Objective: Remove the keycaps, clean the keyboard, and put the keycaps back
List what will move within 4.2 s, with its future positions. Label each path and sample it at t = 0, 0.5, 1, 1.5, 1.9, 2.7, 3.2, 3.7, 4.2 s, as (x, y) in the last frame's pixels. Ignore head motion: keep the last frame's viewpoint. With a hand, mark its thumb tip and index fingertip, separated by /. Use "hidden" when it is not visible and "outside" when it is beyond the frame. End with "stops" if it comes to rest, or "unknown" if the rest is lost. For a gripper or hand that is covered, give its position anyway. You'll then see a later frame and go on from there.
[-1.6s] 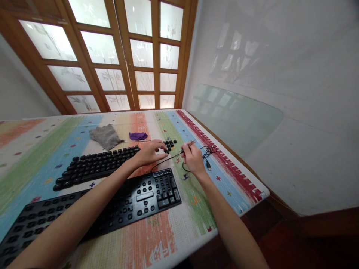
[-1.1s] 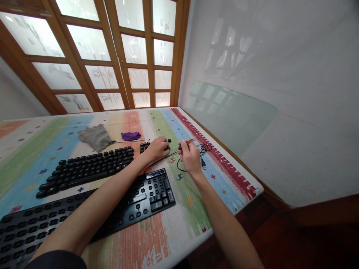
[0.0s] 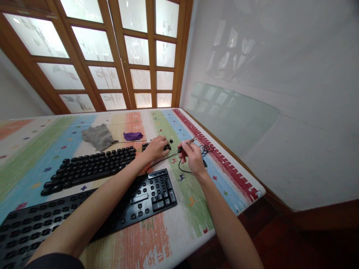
wire keycap puller: (181, 148) (161, 177) (159, 185) (160, 182) (158, 191) (157, 176) (158, 174) (162, 164) (162, 166)
black keycap: hidden hidden hidden hidden hidden (152, 185) (152, 183) (154, 173) (155, 174)
left hand: (167, 149)/(168, 147) (153, 176)/(156, 178) (146, 199)/(151, 198) (148, 201)/(153, 197) (148, 201)/(154, 197) (150, 197)/(153, 180) (152, 187)/(155, 178) (154, 179)/(155, 171) (156, 182)/(155, 169)
right hand: (183, 141)/(179, 148) (154, 186)/(158, 190) (153, 199)/(156, 198) (153, 193)/(157, 194) (151, 206)/(153, 204) (155, 172)/(154, 177) (158, 172)/(155, 176) (163, 160)/(160, 166) (162, 162)/(158, 167)

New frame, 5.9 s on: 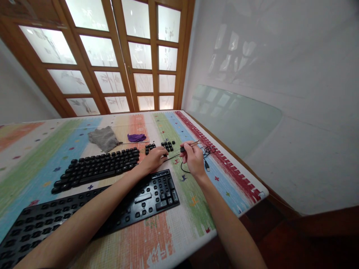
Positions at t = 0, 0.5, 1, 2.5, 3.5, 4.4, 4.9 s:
wire keycap puller: (183, 149) (183, 149) (179, 156) (169, 177) (168, 167) (170, 163) (172, 157)
black keycap: hidden hidden hidden hidden (159, 177) (164, 169) (160, 163)
left hand: (167, 158)/(168, 159) (166, 157)/(166, 159) (165, 155)/(166, 154) (175, 167)/(180, 164) (157, 186)/(166, 172) (166, 174)/(167, 165) (162, 167)/(164, 161)
right hand: (185, 143)/(182, 147) (185, 143)/(181, 147) (178, 150)/(175, 155) (161, 187)/(165, 191) (165, 163)/(166, 169) (169, 159)/(167, 163) (172, 153)/(170, 158)

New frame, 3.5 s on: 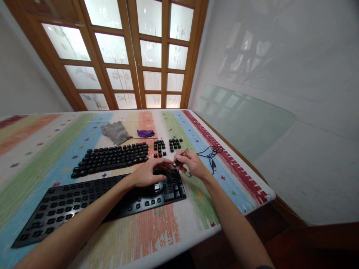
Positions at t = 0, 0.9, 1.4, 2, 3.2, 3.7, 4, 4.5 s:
wire keycap puller: (178, 161) (180, 158) (181, 152) (194, 146) (190, 149) (182, 161) (183, 164) (181, 167)
black keycap: (170, 169) (175, 162) (171, 157) (179, 153) (178, 151) stops
left hand: (166, 179)/(175, 166) (176, 167)/(176, 160) (172, 161)/(173, 156) (178, 157)/(179, 155) (177, 153)/(178, 155) (176, 151)/(176, 152) (176, 151)/(176, 149) (172, 173)/(176, 175)
right hand: (176, 157)/(175, 163) (180, 154)/(176, 158) (182, 149)/(179, 153) (196, 141)/(191, 145) (190, 144)/(187, 148) (178, 160)/(179, 166) (179, 165)/(179, 174) (176, 175)/(179, 179)

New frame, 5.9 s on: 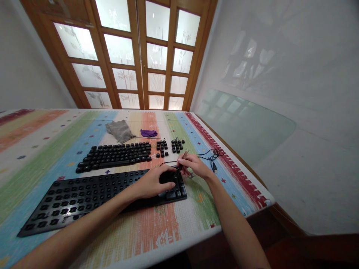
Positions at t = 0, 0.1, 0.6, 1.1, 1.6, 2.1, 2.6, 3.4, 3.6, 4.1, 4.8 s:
wire keycap puller: (180, 164) (181, 163) (185, 160) (194, 150) (196, 149) (196, 149) (197, 149) (191, 183) (188, 188) (188, 189) (192, 187)
black keycap: (177, 170) (176, 169) (177, 169) (177, 154) (183, 151) hidden hidden hidden hidden hidden hidden
left hand: (174, 185)/(177, 173) (175, 181)/(177, 170) (178, 176)/(178, 169) (177, 157)/(178, 154) (182, 156)/(184, 156) (183, 154)/(183, 154) (183, 152)/(182, 152) (171, 194)/(172, 191) (172, 200)/(172, 196) stops
right hand: (178, 161)/(179, 168) (180, 158)/(179, 165) (185, 154)/(184, 162) (194, 142)/(192, 150) (197, 141)/(195, 148) (197, 141)/(195, 148) (197, 142)/(195, 149) (188, 181)/(188, 185) (187, 186)/(186, 190) (186, 188)/(185, 191) (190, 184)/(191, 190)

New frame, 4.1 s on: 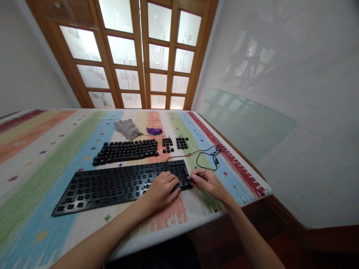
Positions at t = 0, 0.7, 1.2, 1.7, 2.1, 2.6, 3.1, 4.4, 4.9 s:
wire keycap puller: (194, 179) (197, 177) (189, 181) (188, 168) (192, 172) (195, 168) (205, 166) (204, 174) (201, 173)
black keycap: hidden hidden hidden hidden (184, 179) (185, 172) (188, 153) (187, 149) hidden
left hand: (180, 189)/(180, 186) (180, 189)/(178, 187) (180, 189)/(178, 188) (180, 189)/(179, 186) (185, 188)/(184, 178) (185, 175)/(186, 173) (188, 156)/(188, 156) (188, 151)/(186, 152) (181, 167)/(180, 168)
right hand: (192, 177)/(191, 180) (196, 173)/(196, 180) (184, 185)/(184, 186) (183, 164)/(185, 172) (192, 166)/(188, 172) (195, 164)/(192, 171) (208, 160)/(202, 164) (206, 170)/(200, 174) (198, 175)/(199, 184)

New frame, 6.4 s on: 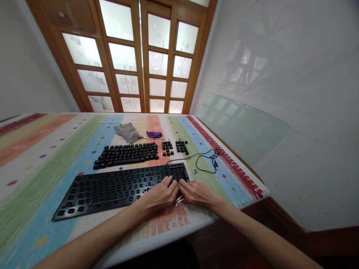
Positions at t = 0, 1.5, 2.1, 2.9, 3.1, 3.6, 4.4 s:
right hand: (180, 193)/(181, 191) (183, 158)/(182, 157) (181, 155)/(180, 154) (183, 155)/(182, 153) (185, 153)/(183, 150) (183, 172)/(191, 176) (181, 174)/(188, 176)

